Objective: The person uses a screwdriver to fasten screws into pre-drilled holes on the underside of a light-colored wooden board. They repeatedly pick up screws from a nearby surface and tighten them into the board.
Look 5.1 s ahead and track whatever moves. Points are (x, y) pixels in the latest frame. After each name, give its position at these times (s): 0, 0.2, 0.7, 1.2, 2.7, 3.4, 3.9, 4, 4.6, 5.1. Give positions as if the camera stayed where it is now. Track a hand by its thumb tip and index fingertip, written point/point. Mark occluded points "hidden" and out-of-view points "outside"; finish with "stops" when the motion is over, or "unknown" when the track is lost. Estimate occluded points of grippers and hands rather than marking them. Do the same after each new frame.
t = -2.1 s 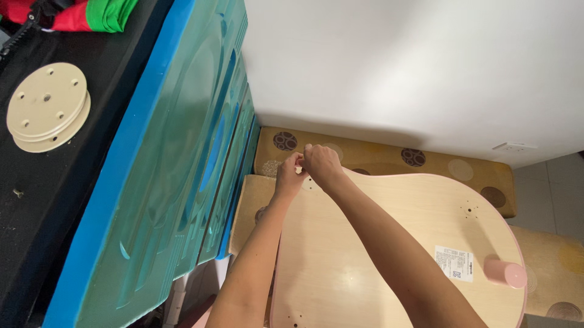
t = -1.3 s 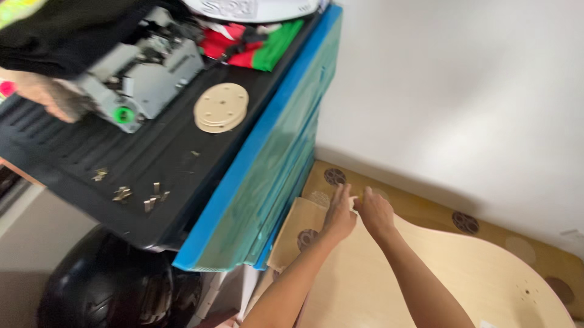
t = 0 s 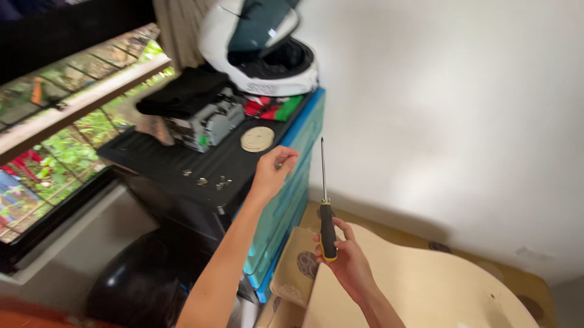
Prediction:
black and yellow screwdriver: (326, 204) (354, 224) (400, 254) (405, 256) (381, 272) (366, 272) (365, 255) (365, 253) (355, 233) (357, 236)
small metal screw: hidden (334, 167) (400, 184) (409, 185) (370, 221) (344, 259) (347, 256) (347, 255) (347, 237) (349, 241)
left hand: (294, 162)/(294, 157) (331, 164)/(335, 161) (398, 181)/(402, 183) (407, 182)/(411, 185) (367, 216)/(371, 219) (347, 266)/(348, 261) (350, 264)/(350, 256) (350, 263)/(351, 256) (348, 275)/(345, 263) (343, 286)/(346, 269)
right hand: (337, 242)/(329, 219) (372, 255)/(359, 244) (405, 285)/(403, 275) (411, 286)/(408, 275) (381, 292)/(380, 286) (373, 291)/(376, 279) (375, 270)/(373, 258) (376, 267)/(375, 256) (357, 235)/(359, 228) (359, 228)/(365, 229)

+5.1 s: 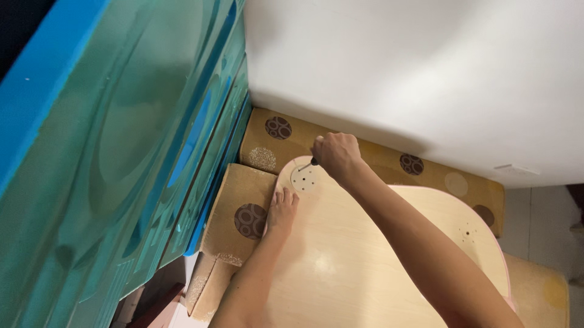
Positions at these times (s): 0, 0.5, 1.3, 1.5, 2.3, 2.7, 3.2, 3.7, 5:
black and yellow screwdriver: (313, 162) (315, 164) (305, 151) (306, 155) (307, 154) (308, 153) (310, 154) (311, 151) (315, 149)
left hand: (287, 213)/(293, 192) (285, 214)/(293, 193) (314, 159)/(308, 152) (319, 165)/(311, 148) (316, 161)/(311, 153) (316, 162)/(312, 149) (320, 161)/(318, 149) stops
right hand: (316, 151)/(327, 152) (322, 162)/(319, 144) (296, 158)/(306, 133) (300, 151)/(312, 138) (311, 153)/(311, 137) (313, 149)/(315, 136) (307, 152)/(321, 142) (311, 151)/(320, 139) (312, 147)/(327, 136)

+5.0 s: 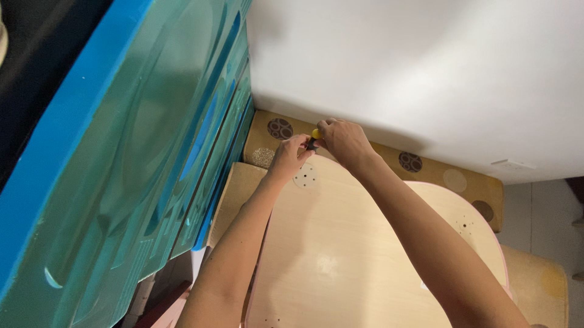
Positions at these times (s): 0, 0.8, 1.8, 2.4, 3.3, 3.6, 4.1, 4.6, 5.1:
black and yellow screwdriver: (311, 143) (311, 144) (306, 154) (303, 155) (304, 155) (304, 154) (307, 155) (321, 163) (355, 227)
left hand: (315, 151)/(312, 140) (318, 150)/(309, 146) (294, 205)/(295, 175) (285, 206)/(291, 188) (284, 206)/(292, 187) (282, 208)/(291, 188) (282, 206)/(291, 188) (282, 204)/(288, 187) (302, 250)/(303, 218)
right hand: (308, 141)/(323, 130) (309, 153)/(328, 136) (301, 141)/(325, 145) (314, 147)/(309, 141) (303, 148)/(314, 144) (304, 148)/(315, 145) (307, 152)/(318, 145) (340, 178)/(348, 167) (363, 263)/(345, 250)

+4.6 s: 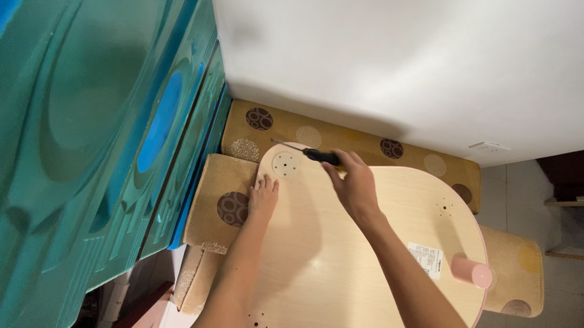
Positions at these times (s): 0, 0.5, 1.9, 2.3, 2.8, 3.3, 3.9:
black and yellow screwdriver: (307, 152) (342, 217) (329, 288) outside outside outside (302, 315)
cream round mounting plate: hidden outside (235, 159) (215, 265) outside outside outside
left hand: (268, 196)/(275, 179) (290, 242)/(290, 210) unknown
right hand: (326, 167)/(335, 156) (351, 253)/(333, 241) (229, 314)/(227, 294) outside outside outside outside

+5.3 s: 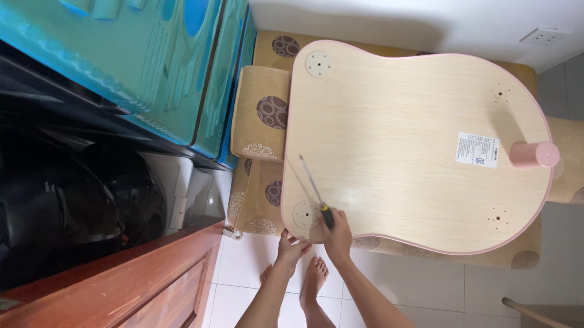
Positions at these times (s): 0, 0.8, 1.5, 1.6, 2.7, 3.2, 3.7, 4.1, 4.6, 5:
black and yellow screwdriver: (322, 204) (344, 194) (316, 169) (316, 167) (324, 158) (328, 174) (332, 191) (335, 193) (341, 189) (341, 188)
pink-edged wooden board: (409, 150) (416, 141) (409, 138) (410, 136) (413, 141) (404, 133) stops
left hand: (306, 242)/(293, 228) (290, 207)/(285, 194) (279, 201)/(278, 166) (283, 204)/(279, 169) (279, 204)/(285, 176) (282, 160)/(279, 151) (287, 124)/(284, 117) (290, 127)/(290, 120) (297, 129)/(296, 120) (295, 118)/(295, 109)
right hand: (320, 217)/(325, 211) (327, 205)/(333, 209) (311, 187)/(313, 177) (308, 186)/(310, 175) (317, 174)/(318, 165) (324, 189)/(323, 185) (334, 202)/(331, 204) (338, 202)/(337, 200) (343, 200)/(345, 195) (342, 199)/(344, 195)

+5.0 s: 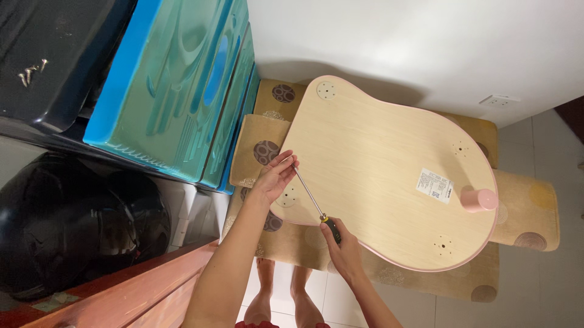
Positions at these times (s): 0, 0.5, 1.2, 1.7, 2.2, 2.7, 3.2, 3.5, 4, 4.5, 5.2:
black and yellow screwdriver: (323, 216) (323, 214) (325, 214) (322, 198) (317, 186) (312, 182) (302, 179) (297, 179) stops
small metal screw: (294, 165) (296, 164) (300, 193) (299, 191) (300, 191) (301, 190) (289, 181) (288, 182) (285, 184) stops
left hand: (291, 159)/(292, 152) (291, 160)/(292, 153) (301, 196)/(298, 192) (303, 199)/(293, 195) (303, 197)/(293, 193) (302, 197)/(294, 193) (294, 210)/(293, 196) (294, 213)/(295, 197) (296, 209)/(296, 196) (295, 209)/(295, 196) (293, 213)/(294, 197)
right hand: (323, 224)/(325, 221) (322, 222)/(324, 220) (335, 231)/(336, 216) (335, 212)/(333, 201) (331, 192)/(326, 186) (324, 185)/(320, 183) (310, 177)/(306, 169) (302, 177)/(302, 170) (305, 176)/(303, 166) (300, 178)/(300, 170) (297, 178)/(298, 167)

